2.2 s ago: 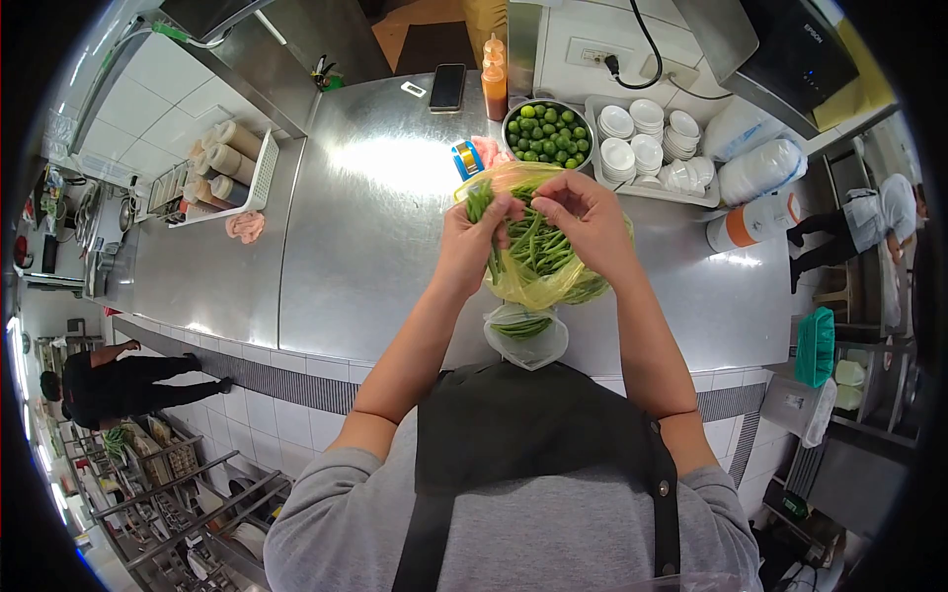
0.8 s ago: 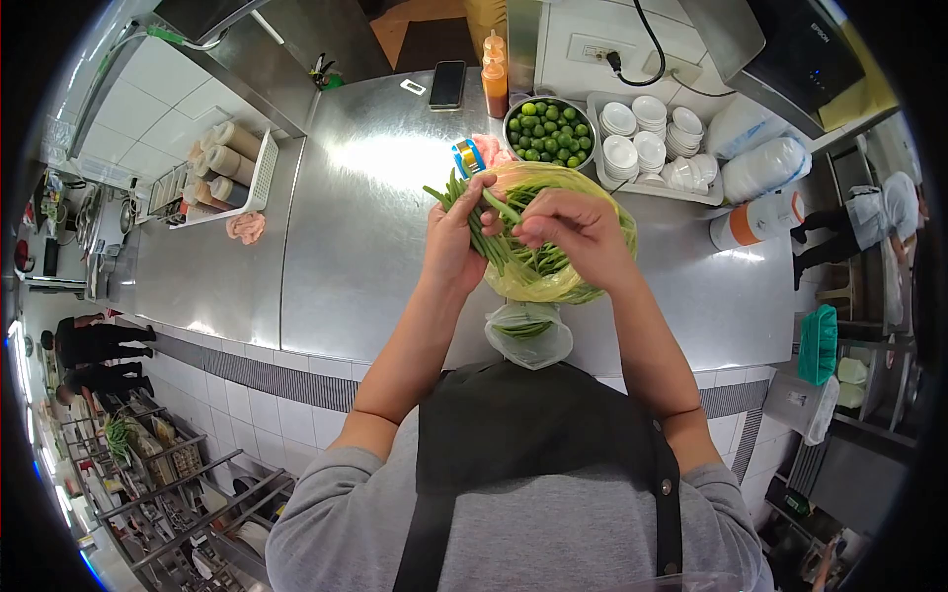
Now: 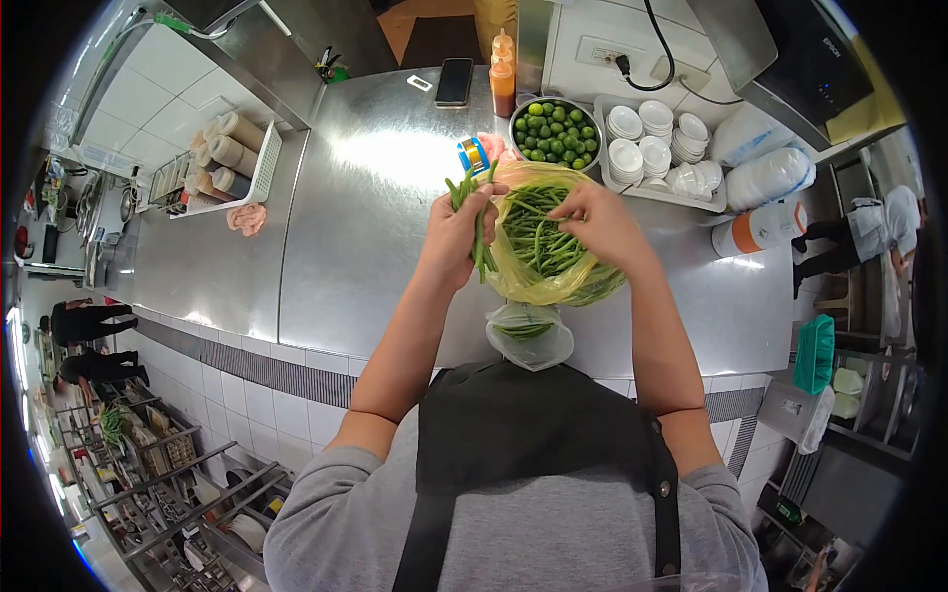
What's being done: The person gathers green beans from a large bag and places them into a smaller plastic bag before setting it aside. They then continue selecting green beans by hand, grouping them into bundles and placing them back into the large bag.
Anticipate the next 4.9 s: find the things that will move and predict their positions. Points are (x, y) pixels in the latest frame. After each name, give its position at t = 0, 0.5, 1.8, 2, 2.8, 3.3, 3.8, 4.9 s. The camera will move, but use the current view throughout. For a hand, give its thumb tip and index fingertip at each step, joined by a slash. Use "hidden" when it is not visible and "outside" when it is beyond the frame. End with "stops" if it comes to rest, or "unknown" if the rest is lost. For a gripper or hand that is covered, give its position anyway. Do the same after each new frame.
bunch of green beans: (474, 222) (487, 225) (465, 221) (478, 223) (501, 213) (457, 214) (454, 217) (509, 221)
left hand: (491, 192)/(503, 198) (510, 201)/(509, 200) (470, 189)/(486, 177) (476, 190)/(489, 181) (545, 219)/(534, 207) (472, 179)/(466, 176) (454, 179)/(460, 178) (538, 232)/(531, 224)
right hand: (560, 221)/(563, 219) (543, 213)/(551, 219) (547, 228)/(545, 218) (532, 216)/(525, 200) (547, 191)/(549, 194) (538, 223)/(532, 223) (576, 182)/(582, 183) (543, 201)/(549, 200)

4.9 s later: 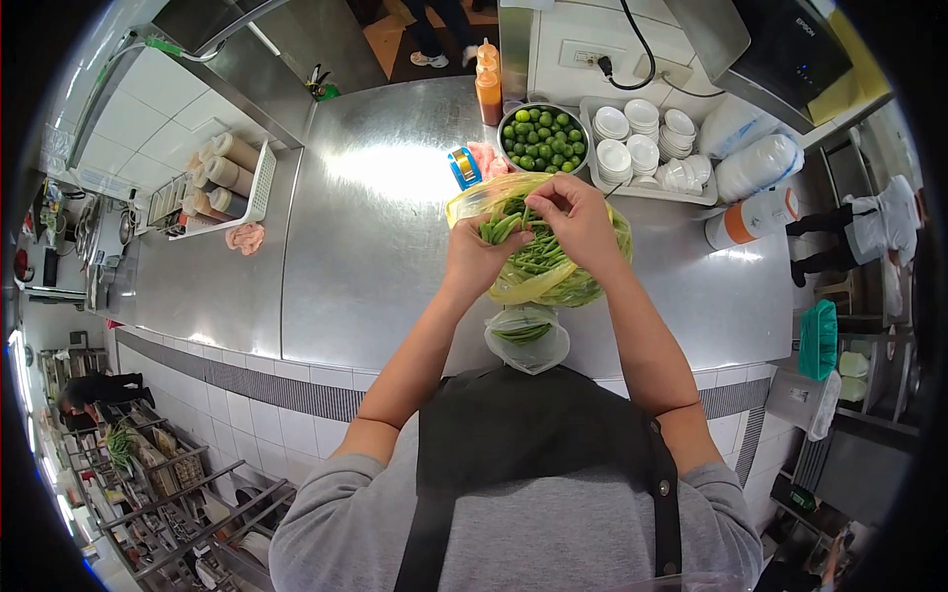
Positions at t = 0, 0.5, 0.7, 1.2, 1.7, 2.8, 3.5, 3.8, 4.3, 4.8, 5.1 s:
bunch of green beans: (501, 226) (460, 222) (458, 224) (451, 224) (465, 225) (460, 222) (464, 223) (466, 220) (470, 216) (460, 224) (472, 229)
left hand: (529, 236)/(522, 229) (486, 199)/(480, 195) (478, 196)/(475, 192) (444, 190)/(456, 183) (494, 200)/(497, 211) (483, 196)/(486, 190) (484, 196)/(487, 187) (493, 197)/(491, 191) (498, 196)/(499, 190) (465, 183)/(471, 197) (494, 204)/(496, 200)
right hand: (532, 205)/(537, 204) (533, 226)/(529, 229) (517, 221)/(518, 229) (533, 237)/(523, 227) (527, 216)/(530, 205) (522, 237)/(515, 230) (532, 211)/(532, 208) (517, 235)/(520, 230) (552, 178)/(559, 175) (537, 224)/(531, 217) (537, 207)/(535, 199)

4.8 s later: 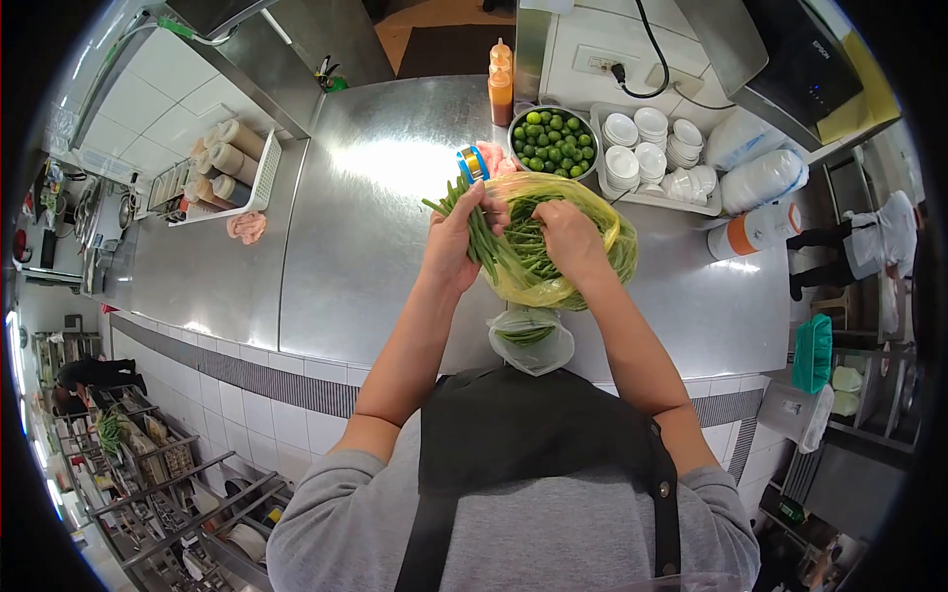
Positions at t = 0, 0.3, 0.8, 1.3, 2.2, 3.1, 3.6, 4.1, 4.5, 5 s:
bunch of green beans: (471, 222) (483, 228) (508, 228) (476, 223) (458, 226) (501, 222) (470, 220) (462, 223) (483, 223) (503, 213)
left hand: (478, 182)/(483, 196) (507, 204)/(508, 201) (551, 232)/(538, 234) (487, 184)/(493, 195) (451, 179)/(459, 198) (545, 235)/(537, 227) (484, 186)/(479, 182) (462, 181)/(463, 179) (489, 187)/(489, 184) (547, 213)/(541, 194)
right hand: (545, 227)/(540, 219) (550, 209)/(548, 201) (552, 205)/(557, 199) (548, 235)/(565, 241) (537, 217)/(545, 210) (552, 203)/(557, 198) (532, 232)/(528, 245) (560, 207)/(561, 209) (547, 218)/(548, 207) (555, 188)/(555, 176)

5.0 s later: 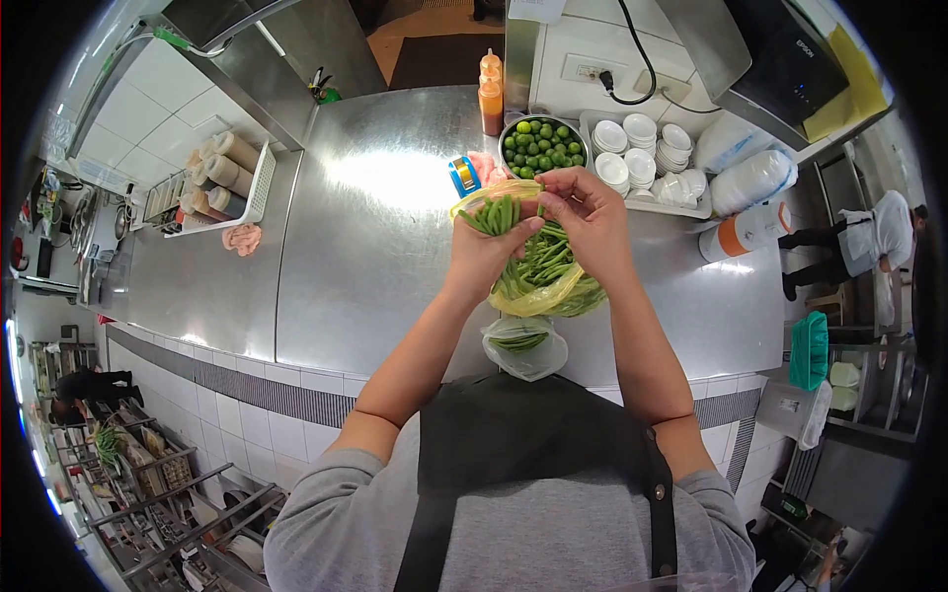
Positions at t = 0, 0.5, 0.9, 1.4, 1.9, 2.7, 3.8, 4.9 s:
bunch of green beans: (493, 222) (505, 234) (487, 229) (472, 227) (477, 239) (472, 236) (489, 230) (481, 238)
left hand: (537, 222)/(531, 203) (545, 240)/(539, 223) (523, 218)/(518, 202) (496, 196)/(492, 189) (492, 204)/(499, 204) (482, 199)/(485, 203) (526, 227)/(521, 220) (491, 202)/(497, 203)
right hand: (543, 197)/(544, 185) (559, 195)/(561, 189) (531, 260)/(529, 261) (525, 263)/(531, 263) (534, 264)/(528, 254) (562, 227)/(566, 222) (542, 208)/(555, 210) (560, 227)/(560, 219)

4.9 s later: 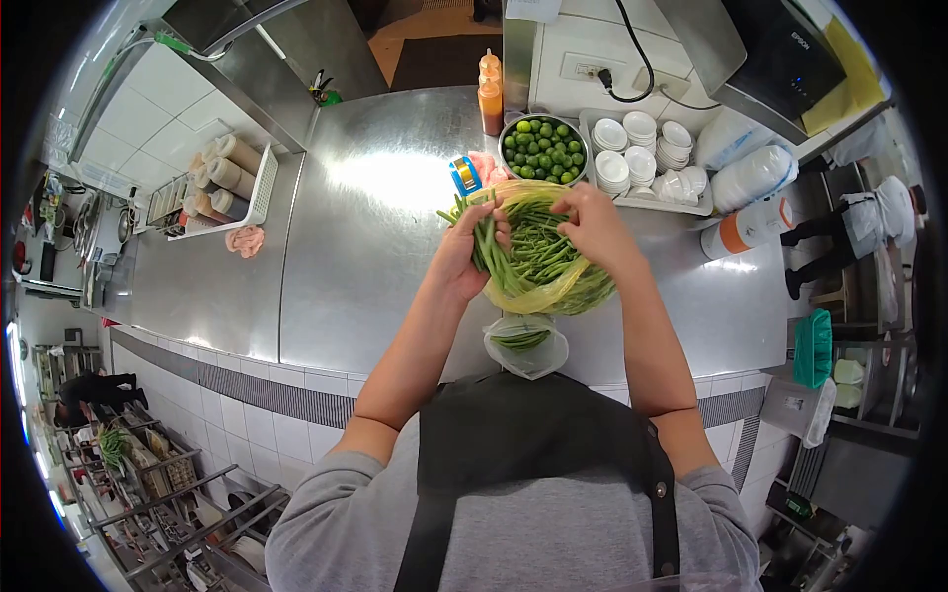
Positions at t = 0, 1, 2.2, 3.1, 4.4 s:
bunch of green beans: (481, 237) (500, 228) (465, 237) (506, 232) (469, 236)
left hand: (491, 201)/(496, 202) (535, 230)/(526, 224) (465, 201)/(471, 195) (547, 237)/(539, 226) (467, 199)/(472, 190)
right hand: (560, 225)/(560, 217) (540, 218)/(544, 215) (559, 223)/(553, 221) (549, 215)/(552, 210) (549, 227)/(551, 218)

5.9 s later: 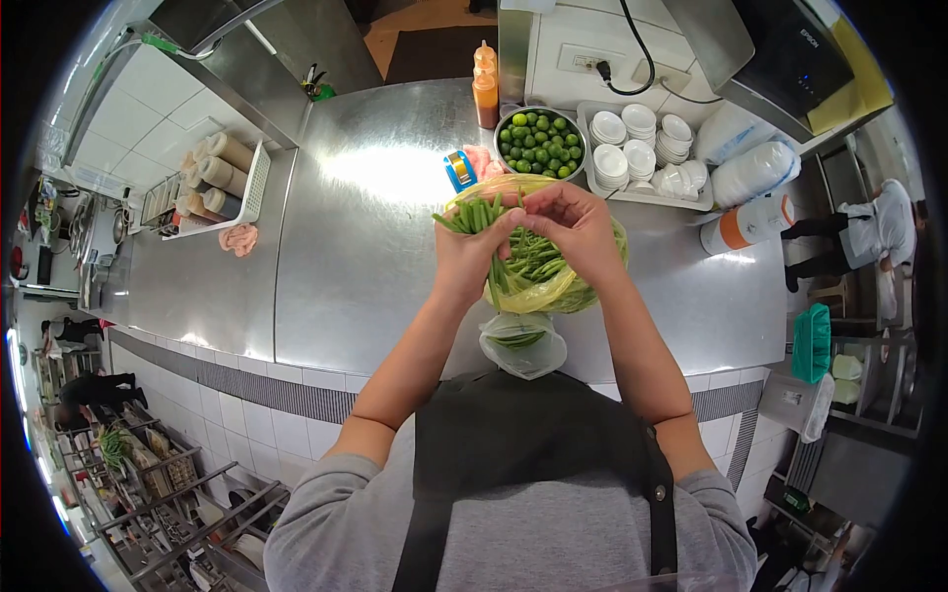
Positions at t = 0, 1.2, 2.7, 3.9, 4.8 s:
bunch of green beans: (480, 229) (481, 236) (446, 238) (465, 230) (447, 244)
left hand: (518, 212)/(514, 201) (505, 206)/(504, 211) (451, 197)/(449, 205) (489, 199)/(480, 193) (434, 194)/(437, 212)
right hand: (524, 217)/(531, 210) (535, 232)/(537, 226) (505, 208)/(499, 200) (502, 250)/(515, 243) (508, 241)/(508, 231)

